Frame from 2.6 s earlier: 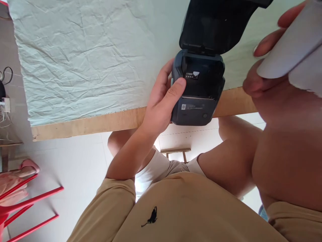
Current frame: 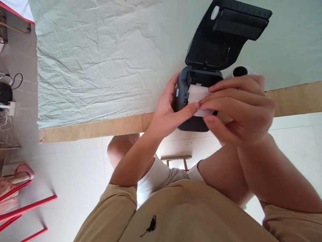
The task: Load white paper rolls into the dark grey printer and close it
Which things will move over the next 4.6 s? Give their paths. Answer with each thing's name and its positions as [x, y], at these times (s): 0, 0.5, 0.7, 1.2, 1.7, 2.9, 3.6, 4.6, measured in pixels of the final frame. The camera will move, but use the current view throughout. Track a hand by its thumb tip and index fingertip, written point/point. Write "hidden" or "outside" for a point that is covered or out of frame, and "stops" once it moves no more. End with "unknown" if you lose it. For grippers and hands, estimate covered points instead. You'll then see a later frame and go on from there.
white paper roll with narrow core: [200, 97] [205, 113] [203, 118] [203, 116] [198, 116] hidden [273, 69] [284, 65]
white paper roll with wide core: [240, 73] [240, 73] [240, 73] [240, 73] [240, 73] [240, 73] [240, 73] [241, 85]
left hand: [198, 101]/[190, 73] [199, 106]/[187, 72] [198, 105]/[190, 77] [192, 98]/[193, 79] [164, 69]/[179, 98] [190, 78]/[195, 87] [192, 81]/[194, 90] [193, 79]/[195, 87]
right hand: [193, 103]/[194, 103] [194, 89]/[210, 92] [197, 99]/[221, 106] [203, 100]/[230, 112] [197, 113]/[228, 108] unknown

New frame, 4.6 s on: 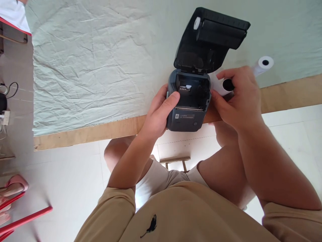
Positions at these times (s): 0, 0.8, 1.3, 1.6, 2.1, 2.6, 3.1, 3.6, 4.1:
white paper roll with wide core: [224, 86] [217, 87] [209, 86] [198, 94] [192, 101] [192, 117] [187, 115] [184, 115] [190, 104]
left hand: [178, 83]/[184, 90] [178, 84]/[183, 90] [185, 97]/[184, 88] [183, 98]/[186, 88] [192, 110]/[178, 75] [186, 108]/[180, 81] [179, 92]/[181, 82] [153, 76]/[172, 99] [168, 80]/[184, 93]
right hand: [206, 95]/[212, 79] [206, 97]/[204, 75] [208, 96]/[208, 90] [204, 94]/[196, 97] unknown

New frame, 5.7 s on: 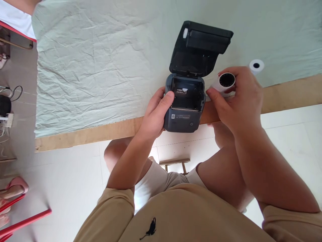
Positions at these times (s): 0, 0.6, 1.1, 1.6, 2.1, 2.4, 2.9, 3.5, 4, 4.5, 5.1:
dark grey label printer: [185, 101] [184, 101] [185, 101] [184, 101] [184, 101] [186, 102] [187, 103] [188, 101] [193, 110] [188, 107] [188, 105]
white paper roll with narrow core: [254, 67] [246, 72] [261, 69] [191, 89] [184, 103] [188, 106] [188, 118] [187, 118] [193, 125] [188, 120] [187, 121]
left hand: [180, 88]/[178, 94] [175, 84]/[178, 92] [177, 87]/[177, 93] [175, 88]/[178, 95] [172, 97]/[176, 83] [183, 116]/[172, 77] [176, 135]/[168, 76] [187, 107]/[175, 81] [172, 118]/[165, 50] [175, 96]/[166, 74] [193, 110]/[177, 83]
right hand: [205, 92]/[214, 78] [234, 80]/[246, 56] [238, 80]/[276, 46] [195, 94]/[182, 83] [184, 113]/[182, 117] [221, 97]/[221, 79] [217, 112]/[216, 120] [194, 103]/[216, 115] [197, 106]/[214, 116] [209, 115]/[212, 114] [195, 109]/[212, 119]

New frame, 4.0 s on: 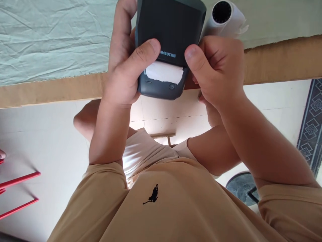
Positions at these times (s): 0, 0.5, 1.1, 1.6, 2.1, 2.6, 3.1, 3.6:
dark grey label printer: [167, 47] [166, 55] [165, 46] [168, 43] [168, 43] [171, 50] [171, 47] [168, 45]
right hand: [172, 34]/[201, 76] [189, 50]/[198, 75] [170, 44]/[198, 80] [173, 47]/[196, 82] [176, 61]/[199, 80] [179, 57]/[195, 79] [170, 53]/[199, 79] [162, 48]/[199, 79]

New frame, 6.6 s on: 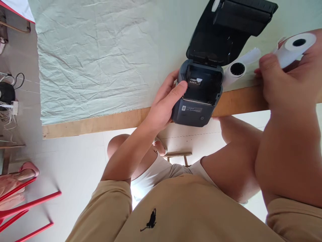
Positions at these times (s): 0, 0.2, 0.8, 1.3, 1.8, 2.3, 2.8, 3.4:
white paper roll with narrow core: [291, 51] [272, 58] [278, 57] stops
white paper roll with wide core: [234, 73] [234, 73] [235, 73] [231, 79] [231, 79] [242, 71] [232, 74] [200, 82]
right hand: [248, 59]/[265, 49] [243, 64]/[272, 43] [217, 85]/[233, 59] [216, 92]/[219, 70] [216, 94]/[222, 65] [227, 88]/[249, 48] [215, 97]/[234, 36] [208, 86]/[205, 86]

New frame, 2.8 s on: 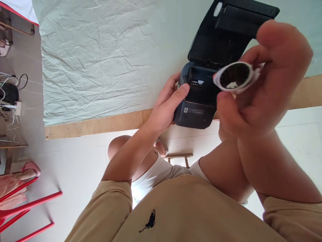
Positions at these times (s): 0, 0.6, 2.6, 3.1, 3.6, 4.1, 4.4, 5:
white paper roll with wide core: [235, 77] [202, 85] [202, 100] [201, 112] [198, 112] [198, 111] [197, 111] [197, 108]
left hand: [187, 75]/[193, 73] [189, 77]/[193, 77] [192, 114]/[185, 66] [193, 115]/[186, 66] [189, 104]/[191, 73] [192, 96]/[190, 71] [189, 93]/[190, 72] [180, 69]/[197, 70]
right hand: [217, 100]/[237, 40] [210, 88]/[207, 88] [251, 76]/[271, 26] [201, 99]/[204, 67] [198, 101]/[204, 67] [195, 101]/[199, 71] [199, 99]/[202, 69] [199, 97]/[204, 65]

